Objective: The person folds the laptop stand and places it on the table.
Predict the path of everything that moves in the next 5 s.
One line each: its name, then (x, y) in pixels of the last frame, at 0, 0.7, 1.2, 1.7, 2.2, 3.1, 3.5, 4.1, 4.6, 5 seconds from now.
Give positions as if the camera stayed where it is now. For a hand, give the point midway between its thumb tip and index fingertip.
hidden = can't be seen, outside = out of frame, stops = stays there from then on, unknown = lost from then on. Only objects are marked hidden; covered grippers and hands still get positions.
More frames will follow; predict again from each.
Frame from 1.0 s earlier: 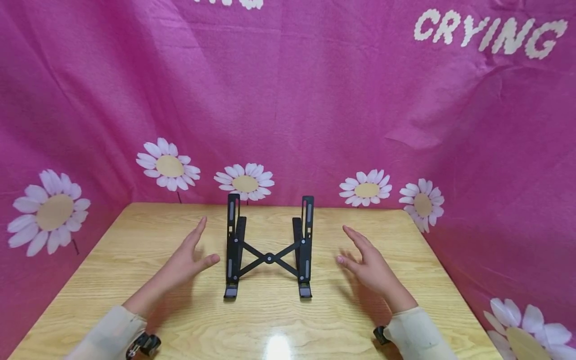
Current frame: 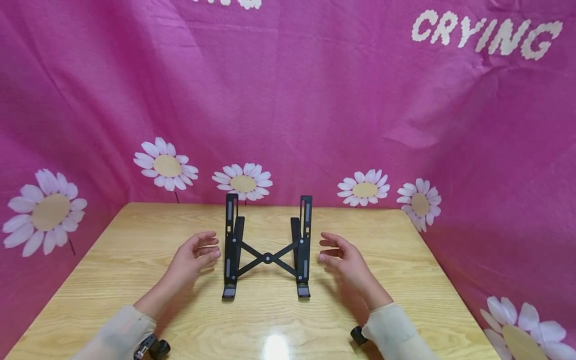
black folding laptop stand: (267, 258) (267, 258) (267, 258) (267, 255) (269, 251) (269, 246) (270, 245) stops
left hand: (224, 239) (230, 245) (234, 246) (236, 245) (242, 246) (246, 247) (252, 248) (257, 248) (259, 248) (263, 248)
right hand: (322, 241) (313, 249) (310, 250) (308, 250) (305, 249) (299, 249) (296, 249) stops

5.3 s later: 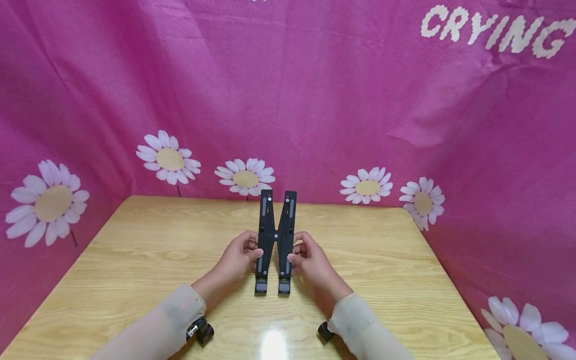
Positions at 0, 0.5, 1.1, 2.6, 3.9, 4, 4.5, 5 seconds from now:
black folding laptop stand: (275, 239) (276, 239) (279, 240) (281, 240) (284, 240) (285, 240) (294, 240) (295, 240)
left hand: (267, 244) (269, 244) (274, 244) (276, 253) (277, 268) (277, 268) (279, 262) (282, 267)
right hand: (293, 246) (291, 246) (291, 246) (299, 233) (296, 199) (298, 199) (312, 202) (310, 200)

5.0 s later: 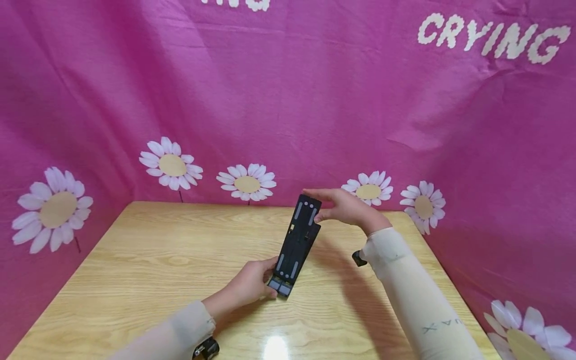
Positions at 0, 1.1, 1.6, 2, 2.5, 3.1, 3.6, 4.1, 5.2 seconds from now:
left hand: (283, 271) (284, 269) (284, 268) (273, 262) (269, 263) (260, 256) (257, 253) (257, 252) (303, 213)
right hand: (311, 204) (316, 206) (316, 206) (317, 206) (316, 206) (312, 211) (311, 212) (310, 212) (328, 232)

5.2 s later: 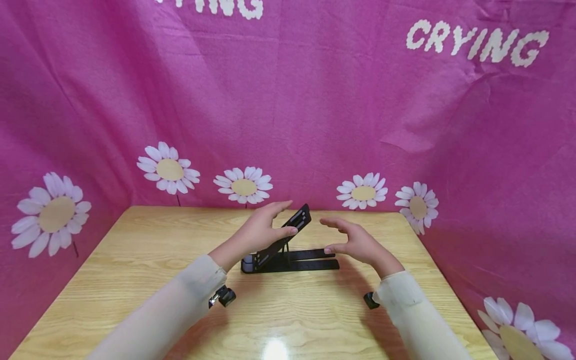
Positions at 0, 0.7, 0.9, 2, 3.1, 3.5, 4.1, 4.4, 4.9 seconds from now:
left hand: (298, 213) (311, 210) (313, 210) (314, 213) (311, 216) stops
right hand: (324, 232) (331, 247) (333, 250) (331, 259) (333, 269) (330, 270) (327, 272) stops

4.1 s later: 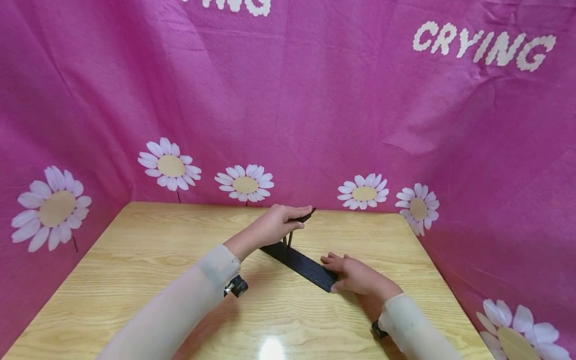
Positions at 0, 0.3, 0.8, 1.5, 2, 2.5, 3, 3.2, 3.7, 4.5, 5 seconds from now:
left hand: (312, 215) (311, 216) (310, 216) (309, 216) (306, 217) (306, 217) (302, 216) (300, 216) (291, 214) (288, 214) (282, 215)
right hand: (328, 272) (329, 270) (328, 274) (325, 275) (322, 278) (318, 278) (309, 279) (307, 280) (300, 280) (295, 281) (298, 262)

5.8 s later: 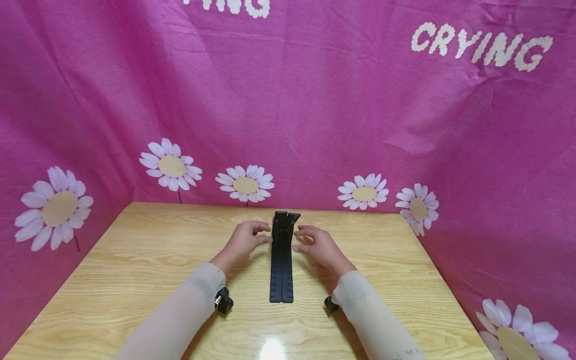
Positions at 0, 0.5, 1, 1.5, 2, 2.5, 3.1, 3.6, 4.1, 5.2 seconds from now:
left hand: (276, 231) (282, 237) (282, 240) (280, 238) (281, 233) (282, 230) (282, 223) (284, 225) (283, 227) (282, 241)
right hand: (297, 238) (292, 240) (292, 241) (292, 239) (292, 235) (292, 234) (296, 227) (291, 227) (294, 231) (291, 242)

